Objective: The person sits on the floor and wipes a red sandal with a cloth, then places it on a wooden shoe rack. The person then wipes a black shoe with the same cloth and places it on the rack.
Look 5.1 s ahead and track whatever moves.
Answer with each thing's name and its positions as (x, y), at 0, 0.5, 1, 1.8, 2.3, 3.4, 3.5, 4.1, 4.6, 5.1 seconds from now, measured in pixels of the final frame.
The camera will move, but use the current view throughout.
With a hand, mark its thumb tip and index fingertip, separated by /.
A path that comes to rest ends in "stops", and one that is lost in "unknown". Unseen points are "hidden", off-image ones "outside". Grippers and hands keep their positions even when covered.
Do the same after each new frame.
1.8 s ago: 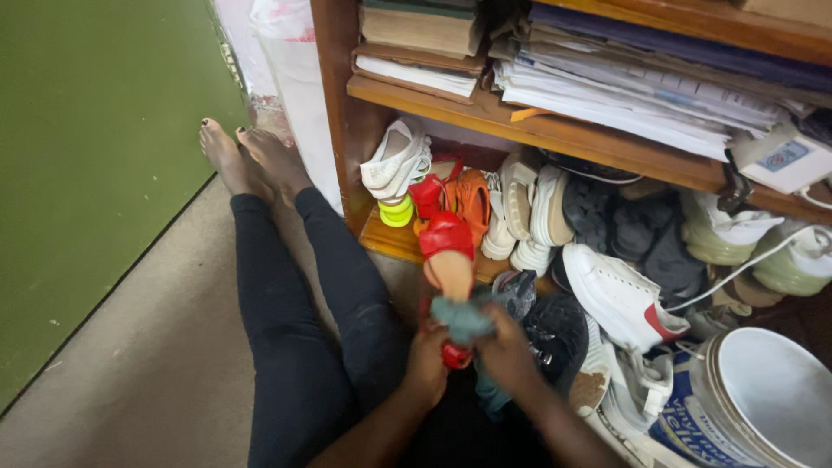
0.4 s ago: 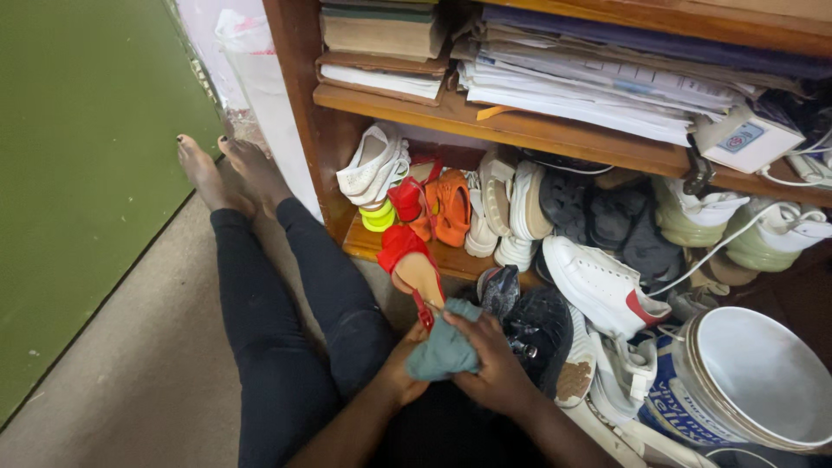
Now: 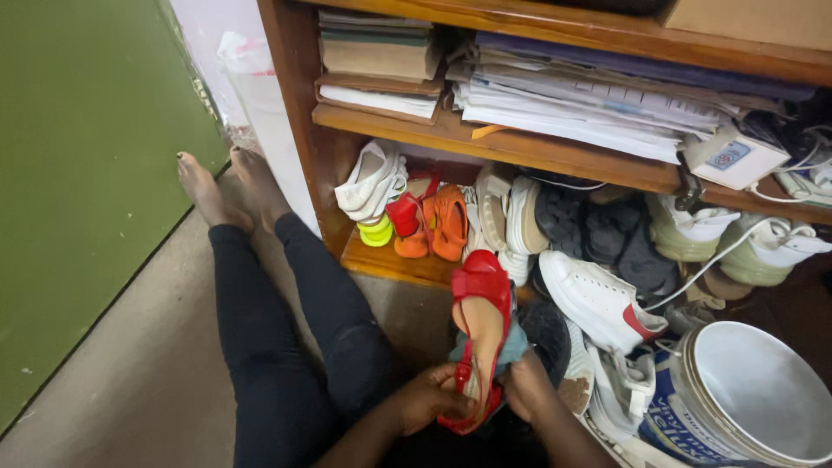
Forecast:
red patent sandal: (481, 335) (488, 345) (475, 334) (453, 326) (476, 322) (487, 345) (488, 349) (487, 324) (462, 247) (480, 238)
teal cloth: (511, 344) (534, 286) (494, 278) (475, 307) (517, 299) (524, 289) (539, 293) (519, 307) (480, 294) (489, 367)
left hand: (467, 399)/(480, 371) (475, 411)/(488, 392) (479, 393)/(478, 371) (471, 374)/(472, 361) (466, 364)/(468, 371) (476, 379)/(467, 386) (475, 379)/(470, 385) (467, 359)/(475, 357) (456, 285)/(465, 277) (469, 273)/(477, 280)
right hand: (504, 333)/(490, 322) (536, 273)/(519, 271) (503, 272)/(499, 253) (476, 301)/(475, 286) (524, 283)/(515, 264) (520, 295)/(512, 285) (527, 295)/(510, 291) (496, 316)/(493, 309) (482, 299)/(481, 276) (508, 279)/(483, 274)

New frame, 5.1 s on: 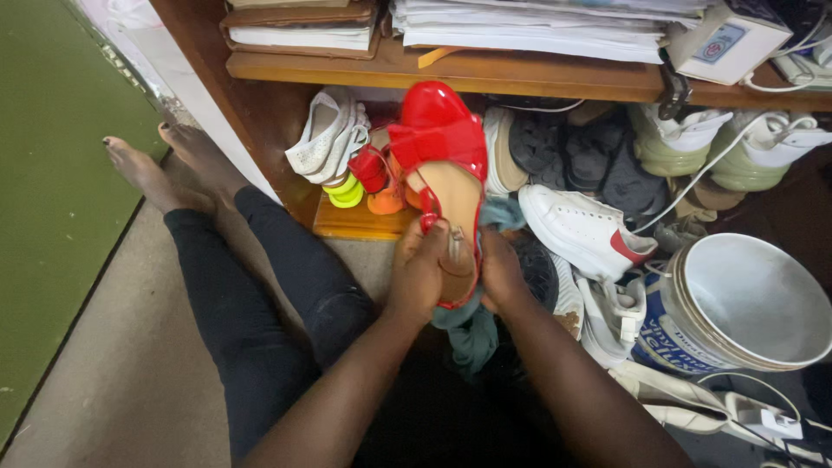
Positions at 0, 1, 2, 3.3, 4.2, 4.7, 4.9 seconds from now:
red patent sandal: (443, 185) (381, 221) (375, 233) (396, 130) (379, 127) (412, 139) (412, 139)
teal cloth: (473, 319) (458, 295) (483, 305) (480, 272) (480, 272) (480, 272) (489, 323)
left hand: (437, 225)/(447, 231) (438, 243)/(423, 239) (402, 265)/(394, 256) (339, 256)/(345, 245) (341, 263)/(348, 255) (396, 276)/(399, 265) (431, 293)/(434, 280)
right hand: (481, 225)/(455, 223) (469, 260)/(431, 264) (504, 284)/(530, 255) (388, 146)/(409, 141) (376, 179)/(406, 134) (500, 312)/(511, 256) (507, 334)/(501, 310)

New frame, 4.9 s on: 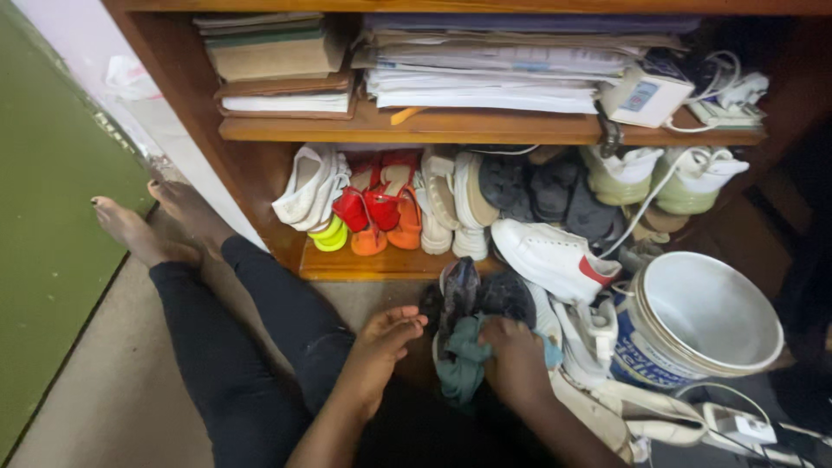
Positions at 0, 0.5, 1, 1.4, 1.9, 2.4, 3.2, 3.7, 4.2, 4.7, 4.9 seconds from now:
teal cloth: (468, 354) (489, 334) (446, 342) (396, 311) (388, 317) (386, 326) (380, 330) (401, 345) (386, 321) (411, 315) (420, 314)
black buckled shoe: (507, 306) (507, 306) (507, 306) (507, 306) (507, 306) (507, 306) (488, 323) (492, 309) (467, 328) (387, 339) (371, 333)
left hand: (412, 323)/(414, 309) (477, 348)/(464, 313) (396, 295)/(402, 280) (337, 273)/(356, 255) (343, 280)/(364, 262) (357, 283)/(375, 269) (384, 292)/(376, 275) (413, 303)/(407, 284) (451, 312)/(400, 284) (408, 309)/(428, 297) (393, 294)/(415, 284)
right hand: (489, 355)/(481, 332) (501, 297)/(492, 280) (540, 329)/(542, 312) (503, 360)/(500, 321) (481, 342)/(499, 306) (499, 301)/(509, 292) (501, 318)/(523, 283) (535, 290)/(530, 269) (505, 279)/(485, 264) (487, 288)/(470, 261) (474, 343)/(447, 293)

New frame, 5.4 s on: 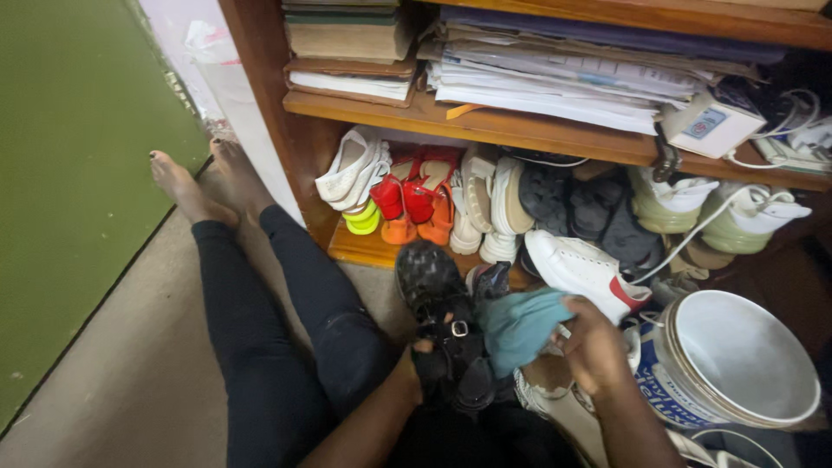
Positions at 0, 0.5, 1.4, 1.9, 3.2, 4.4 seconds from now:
teal cloth: (523, 328) (455, 293) (443, 274) (450, 329) (476, 295) (476, 378)
black buckled shoe: (442, 325) (452, 367) (455, 356) (425, 338) (451, 347) (423, 323)
left hand: (446, 318)/(464, 317) (443, 328)/(470, 330) (455, 356)/(463, 343) (442, 338)/(461, 341) (445, 318)/(459, 313) (423, 304)/(434, 292)
right hand: (569, 298)/(562, 300) (435, 340)/(433, 326) (453, 281)/(460, 259) (470, 333)/(466, 327) (466, 267)/(461, 260) (472, 407)/(474, 346)

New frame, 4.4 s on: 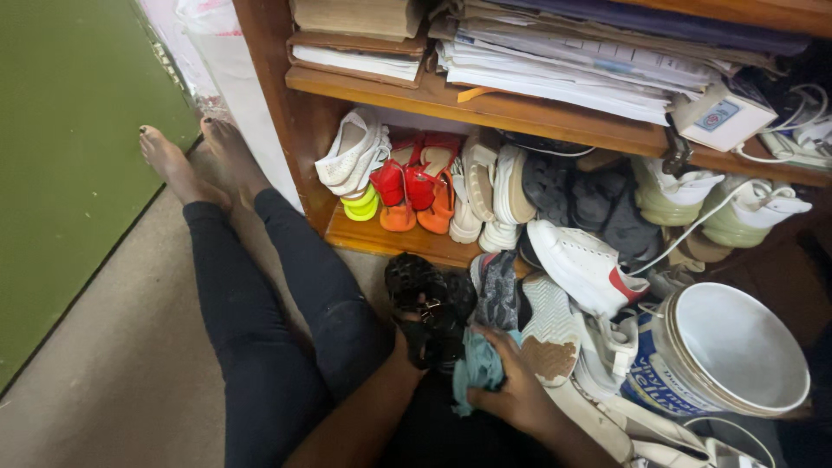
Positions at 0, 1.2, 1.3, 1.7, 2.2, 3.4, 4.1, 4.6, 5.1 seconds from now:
teal cloth: (478, 368) (482, 331) (449, 330) (453, 337) (446, 279) (484, 342) (493, 290) (516, 315) (504, 348)
black buckled shoe: (426, 312) (429, 292) (428, 280) (428, 278) (434, 312) (446, 294) (465, 333) (471, 325) (465, 322)
left hand: (426, 292)/(436, 281) (412, 287)/(434, 285) (414, 288)/(442, 289) (426, 289)/(440, 290) (422, 283)/(454, 295) (427, 292)/(444, 297) (445, 304)/(488, 324) (452, 302)/(495, 330) (451, 302)/(494, 326)
right hand: (474, 397)/(477, 337) (484, 338)/(505, 297) (448, 362)/(453, 325) (455, 327)/(447, 295) (436, 250)/(442, 229) (484, 357)/(485, 344) (491, 295)/(478, 283) (524, 242)/(514, 251) (510, 272)/(483, 271)

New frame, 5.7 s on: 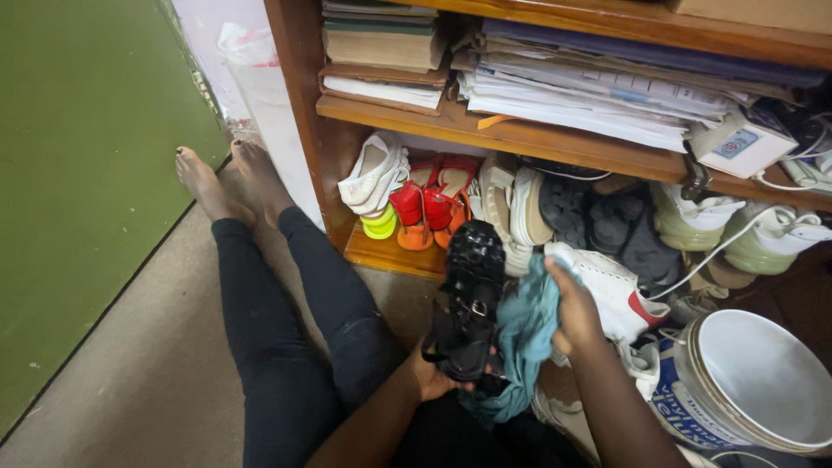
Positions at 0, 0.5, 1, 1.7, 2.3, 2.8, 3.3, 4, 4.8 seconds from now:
teal cloth: (523, 335) (482, 381) (513, 372) (461, 342) (462, 345) (527, 354) (469, 356) (499, 346) (524, 368)
black buckled shoe: (468, 302) (466, 295) (458, 296) (442, 293) (442, 282) (469, 304) (421, 299) (472, 305) (468, 296)
left hand: (439, 315)/(484, 331) (449, 317)/(476, 328) (440, 307)/(472, 321) (438, 308)/(470, 320) (439, 307)/(468, 315) (444, 315)/(479, 328) (446, 316)/(471, 320) (458, 350)/(476, 324) (437, 322)/(471, 328)
right hand: (550, 265)/(532, 265) (483, 394)/(445, 334) (508, 325)/(515, 318) (464, 357)/(455, 334) (465, 365)/(457, 358) (547, 330)/(552, 312) (480, 365)/(478, 364) (503, 341)/(507, 300) (536, 349)/(536, 319)

